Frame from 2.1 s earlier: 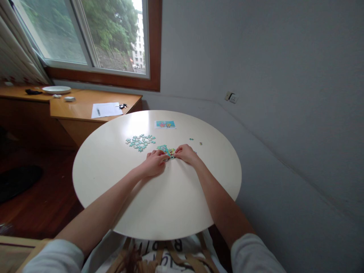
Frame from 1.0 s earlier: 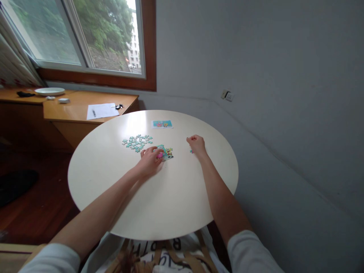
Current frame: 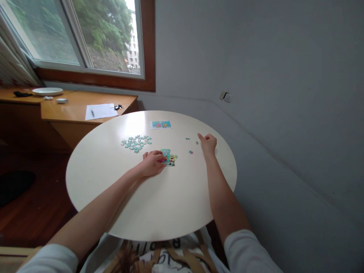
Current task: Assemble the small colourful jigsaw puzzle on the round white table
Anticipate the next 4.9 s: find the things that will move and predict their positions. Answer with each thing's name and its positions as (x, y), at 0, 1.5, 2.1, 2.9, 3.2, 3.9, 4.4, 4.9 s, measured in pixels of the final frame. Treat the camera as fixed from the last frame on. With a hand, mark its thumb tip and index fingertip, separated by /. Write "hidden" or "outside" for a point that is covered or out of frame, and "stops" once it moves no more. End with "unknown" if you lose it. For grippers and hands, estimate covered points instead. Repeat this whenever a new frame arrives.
left hand: (164, 164)/(166, 160) (119, 137)/(120, 134) (116, 139)/(114, 136) (119, 141)/(116, 137) (121, 140)/(118, 137) (124, 141)/(121, 137) (126, 140)/(123, 137) (131, 138)/(126, 138)
right hand: (199, 134)/(205, 141) (198, 134)/(204, 140) (201, 131)/(202, 136) (205, 129)/(203, 138) stops

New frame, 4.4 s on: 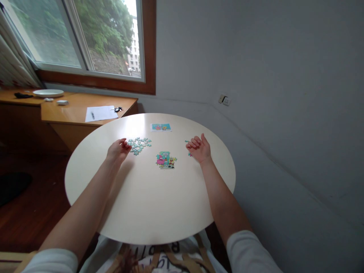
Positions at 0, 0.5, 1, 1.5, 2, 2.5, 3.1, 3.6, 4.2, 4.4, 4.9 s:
left hand: (126, 143)/(124, 139) (131, 140)/(126, 140) (133, 140)/(126, 141) (138, 138)/(129, 143) (139, 140)/(131, 144) (143, 143)/(135, 149) (142, 142)/(134, 148) (142, 143)/(134, 149) (142, 144)/(135, 149) (143, 144)/(135, 149) (149, 146)/(141, 151)
right hand: (203, 131)/(201, 143) (203, 131)/(201, 143) (207, 131)/(205, 143) (198, 135)/(200, 143) (191, 145)/(190, 143) (193, 147)/(190, 142) (188, 144)/(185, 145) (191, 145)/(189, 146) (190, 146)/(188, 145) stops

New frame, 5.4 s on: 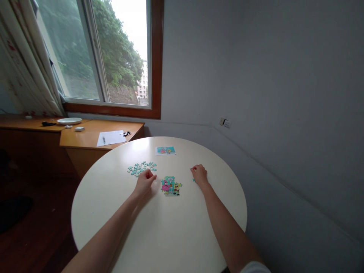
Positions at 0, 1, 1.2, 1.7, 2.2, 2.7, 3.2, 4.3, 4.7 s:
teal green jigsaw piece: (191, 169) (191, 168) (191, 168) (183, 170) (182, 172) (182, 171) (179, 173) (175, 178) (174, 179)
left hand: (157, 175)/(150, 179) (158, 178)/(154, 181) (159, 178)/(154, 182) (161, 180)/(158, 183) (169, 193)/(170, 182) (168, 195)/(170, 186) (167, 192)/(168, 184) (164, 188)/(168, 186) (167, 191)/(170, 183)
right hand: (192, 169)/(192, 170) (191, 170)/(191, 169) (192, 169)/(189, 167) (182, 170)/(183, 168) (181, 170)/(182, 169) (181, 169)/(181, 168) (177, 172)/(182, 172) (175, 179)/(175, 178) (176, 180)/(174, 181)

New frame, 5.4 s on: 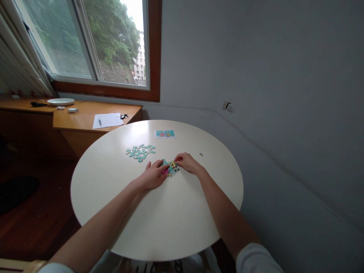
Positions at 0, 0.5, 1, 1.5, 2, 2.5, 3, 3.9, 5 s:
left hand: (167, 173)/(169, 166) (167, 174)/(169, 166) (167, 173)/(169, 166) (162, 171)/(169, 166) (161, 171)/(167, 167) (160, 169)/(165, 168) (159, 168)/(164, 169) (158, 168)/(163, 170) (157, 170)/(164, 173)
right hand: (175, 163)/(174, 164) (177, 158)/(177, 158) (178, 157)/(178, 157) (177, 157)/(178, 157) (177, 158)/(178, 158) (178, 158)/(178, 158) (177, 159)/(176, 159) (177, 161)/(171, 161) (179, 162)/(175, 163)

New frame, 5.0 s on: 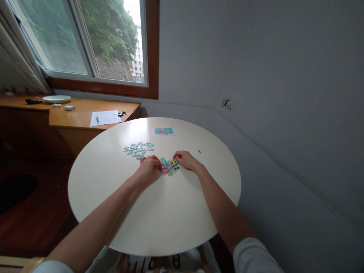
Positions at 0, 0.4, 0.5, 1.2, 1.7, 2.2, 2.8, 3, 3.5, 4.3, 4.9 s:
pink and teal jigsaw piece: hidden hidden hidden (192, 159) (192, 160) (188, 158) (166, 158) (165, 160) (164, 160) (157, 161) (157, 164)
left hand: (155, 167)/(162, 170) (155, 167)/(162, 168) (155, 167)/(162, 167) (157, 167)/(163, 164) (156, 164)/(161, 163) (156, 163)/(160, 161) (163, 164)/(164, 160) (164, 165)/(165, 162) (165, 165)/(165, 162) (157, 162)/(157, 161) (157, 165)/(156, 165)
right hand: (178, 159)/(173, 160) (180, 160)/(175, 162) (181, 160)/(177, 162) (193, 162)/(194, 161) (193, 162)/(194, 160) (188, 160)/(189, 159) (167, 163)/(168, 161) (166, 163)/(167, 160) (165, 163)/(167, 161) (169, 159)/(169, 156) (169, 159)/(168, 158)

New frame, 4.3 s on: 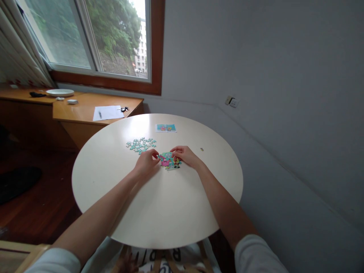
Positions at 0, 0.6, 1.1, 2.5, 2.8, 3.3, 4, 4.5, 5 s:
right hand: (171, 155)/(171, 153) (171, 156)/(170, 154) (170, 157)/(170, 155) (168, 162)/(163, 163) stops

